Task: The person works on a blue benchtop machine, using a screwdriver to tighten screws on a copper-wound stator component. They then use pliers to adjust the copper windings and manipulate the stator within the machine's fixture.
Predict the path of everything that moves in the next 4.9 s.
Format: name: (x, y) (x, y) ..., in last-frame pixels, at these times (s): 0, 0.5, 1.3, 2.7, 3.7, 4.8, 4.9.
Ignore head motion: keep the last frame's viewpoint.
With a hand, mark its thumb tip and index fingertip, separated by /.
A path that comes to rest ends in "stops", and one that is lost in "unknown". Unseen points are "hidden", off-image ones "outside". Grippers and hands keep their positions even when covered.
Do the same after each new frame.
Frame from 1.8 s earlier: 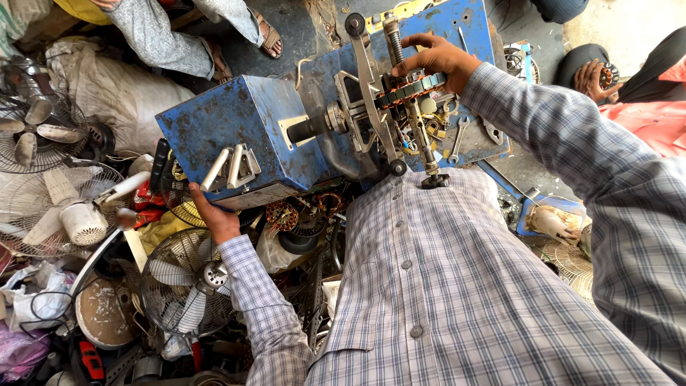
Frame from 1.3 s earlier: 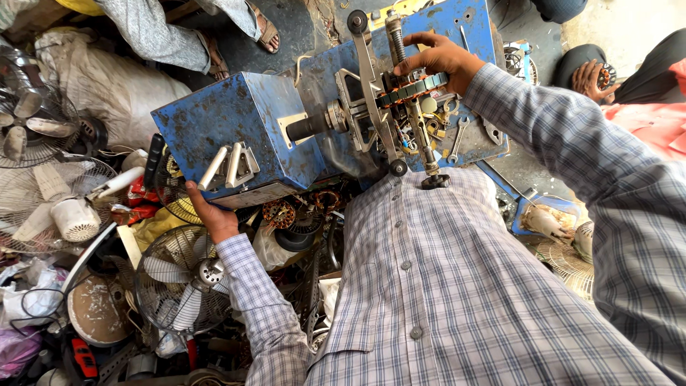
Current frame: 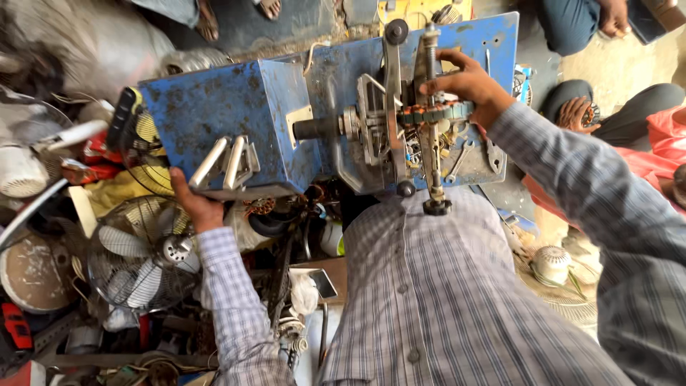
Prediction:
left hand: (175, 172)/(182, 157) (171, 162)/(175, 142) (339, 175)/(360, 160) (340, 216)/(337, 211) (507, 115)/(527, 88) (447, 110)/(436, 107) (461, 106)/(448, 103)
right hand: (427, 92)/(432, 55) (432, 93)/(433, 58) (433, 93)/(436, 57) (438, 109)/(469, 79) (431, 122)/(450, 105) (493, 116)/(480, 99) (489, 117)/(485, 98)

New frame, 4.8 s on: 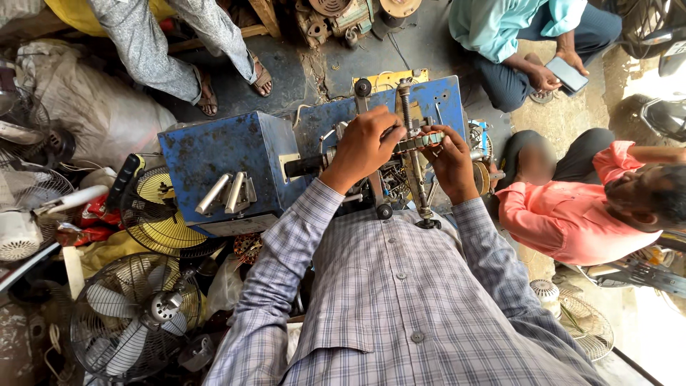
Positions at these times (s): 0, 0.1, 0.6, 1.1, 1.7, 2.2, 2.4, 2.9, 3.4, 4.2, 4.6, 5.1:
thin copper wire: (407, 133) (413, 129) (404, 165) (367, 183) (395, 169) (345, 164) (355, 161) (366, 162) (403, 161) (360, 162) (344, 165) (395, 172)
left hand: (404, 129)/(396, 128) (412, 123)/(403, 123) (415, 190)/(403, 187) (319, 201)/(285, 202) (400, 180)/(391, 151) (289, 158)/(288, 172) (294, 160)/(263, 141) (335, 152)/(335, 158) (394, 182)/(392, 160) (329, 169)/(315, 168) (260, 149)/(239, 161) (399, 176)/(387, 168)
right hand: (447, 138)/(436, 127) (444, 139)/(439, 126) (401, 174)/(402, 158) (438, 168)/(440, 166) (400, 178)/(399, 175) (406, 168)/(406, 163) (400, 170)/(402, 168) (393, 172)/(394, 166) (411, 165)/(414, 160) (406, 159)/(405, 157) (425, 171)/(425, 175) (395, 181)/(396, 174)

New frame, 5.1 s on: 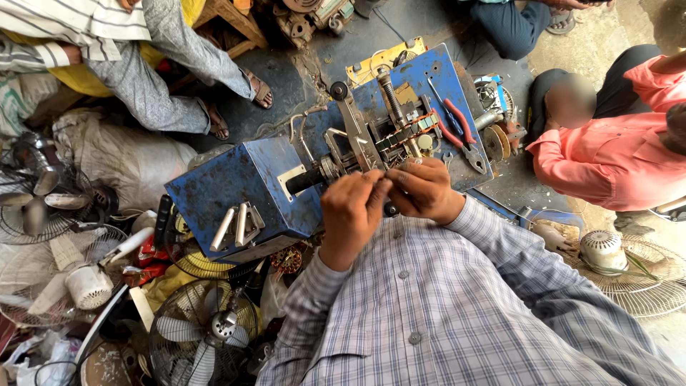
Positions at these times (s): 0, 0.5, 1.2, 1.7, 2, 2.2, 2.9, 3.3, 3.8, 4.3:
thin copper wire: (386, 175) (327, 173) (313, 183) (370, 168) (389, 165) (390, 175) (394, 159) (346, 173) (385, 158) (390, 146)
left hand: (389, 180)/(376, 173) (219, 180)/(210, 174) (204, 178)/(194, 185) (352, 162)/(349, 167) (399, 176)/(389, 162) (389, 175)/(386, 177) (398, 172)/(391, 156) (281, 179)/(290, 182) (388, 164)/(384, 153) (358, 151)/(358, 152)
right hand: (390, 182)/(388, 175) (410, 160)/(412, 163) (407, 167)/(409, 167) (396, 171)/(398, 171) (396, 178)/(396, 168) (395, 181)/(397, 173) (397, 172)/(397, 165) (403, 161)/(406, 160) (391, 167)/(390, 161) (425, 140)/(426, 144)

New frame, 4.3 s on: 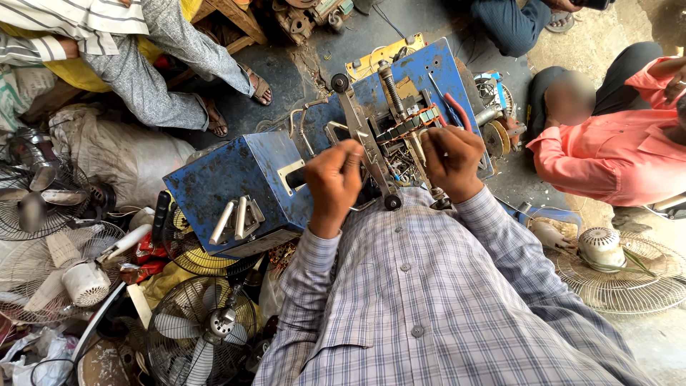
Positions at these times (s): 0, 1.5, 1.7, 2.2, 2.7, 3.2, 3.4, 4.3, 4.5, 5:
thin copper wire: (391, 140) (329, 145) (366, 162) (391, 143) (334, 132) (383, 134) (401, 140) (320, 166) (391, 153) (355, 146)
left hand: (359, 145)/(360, 146) (220, 150)/(212, 164) (320, 154)/(284, 128) (352, 140)/(346, 152) (251, 148)/(243, 167) (391, 167)/(375, 144) (386, 146)/(377, 148) (207, 162)/(190, 163) (394, 181)/(384, 146) (269, 174)/(265, 182)
right hand: (427, 134)/(428, 138) (431, 131)/(430, 136) (405, 160)/(404, 157) (427, 143)/(427, 143) (420, 113)/(418, 115) (383, 146)/(382, 135) (422, 138)/(421, 133) (431, 161)/(431, 157) (387, 170)/(387, 164) (446, 116)/(446, 118)

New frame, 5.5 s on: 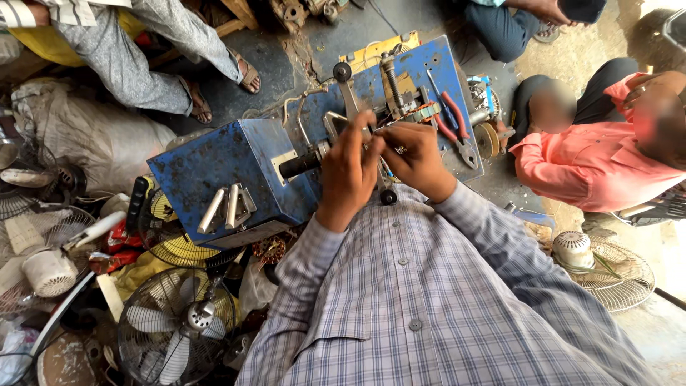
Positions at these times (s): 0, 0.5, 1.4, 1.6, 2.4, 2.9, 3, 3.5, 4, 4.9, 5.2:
thin copper wire: (375, 131) (381, 108) (403, 145) (388, 127) (305, 146) (354, 139) (387, 148) (388, 133) (362, 137) (309, 127) (263, 142)
left hand: (381, 136)/(368, 111) (319, 104)/(310, 112) (402, 141)/(393, 134) (381, 128)/(370, 125) (215, 150)/(207, 163) (280, 144)/(255, 131) (363, 152)/(359, 140) (380, 136)/(362, 139) (335, 131)/(317, 130) (209, 120)/(200, 130) (138, 127)/(136, 147)
right hand: (377, 143)/(376, 136) (447, 107)/(444, 114) (408, 148)/(409, 155) (402, 132)/(402, 135) (389, 138)/(390, 136) (422, 135)/(421, 134) (403, 150)/(400, 142) (405, 135)/(405, 130) (400, 148)/(403, 144) (406, 127)/(406, 122) (388, 150)/(387, 144)

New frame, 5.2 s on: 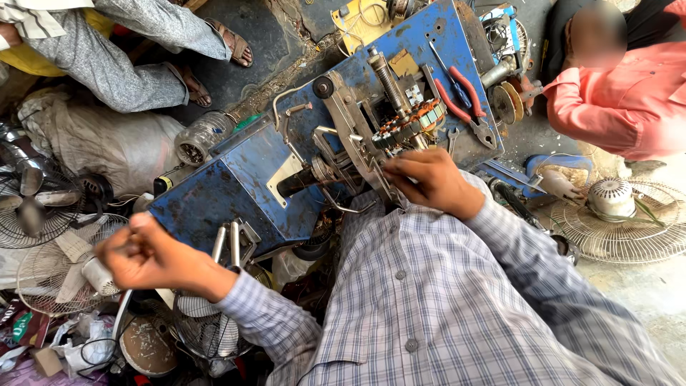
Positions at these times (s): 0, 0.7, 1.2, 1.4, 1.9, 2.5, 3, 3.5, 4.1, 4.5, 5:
thin copper wire: (263, 197) (377, 168) (328, 189) (258, 184) (252, 193) (326, 193) (390, 140) (350, 171) (310, 169) (265, 194) (385, 184)
left hand: (138, 213)/(143, 226) (367, 199)/(341, 166) (263, 202)/(268, 208) (241, 227)/(243, 240) (250, 219)/(245, 234) (247, 201)/(233, 213) (405, 162)/(386, 143) (324, 172)/(304, 174) (207, 200)/(197, 215) (155, 228)/(157, 245) (395, 213)/(377, 184)
right hand: (395, 175)/(394, 168) (391, 179)/(388, 172) (402, 179)/(402, 175) (398, 155)/(392, 142) (399, 164)/(395, 156) (424, 170)/(441, 171) (401, 164)/(403, 156) (393, 183)/(397, 176) (420, 152)/(424, 145) (400, 178)/(399, 170) (383, 206)/(392, 199)

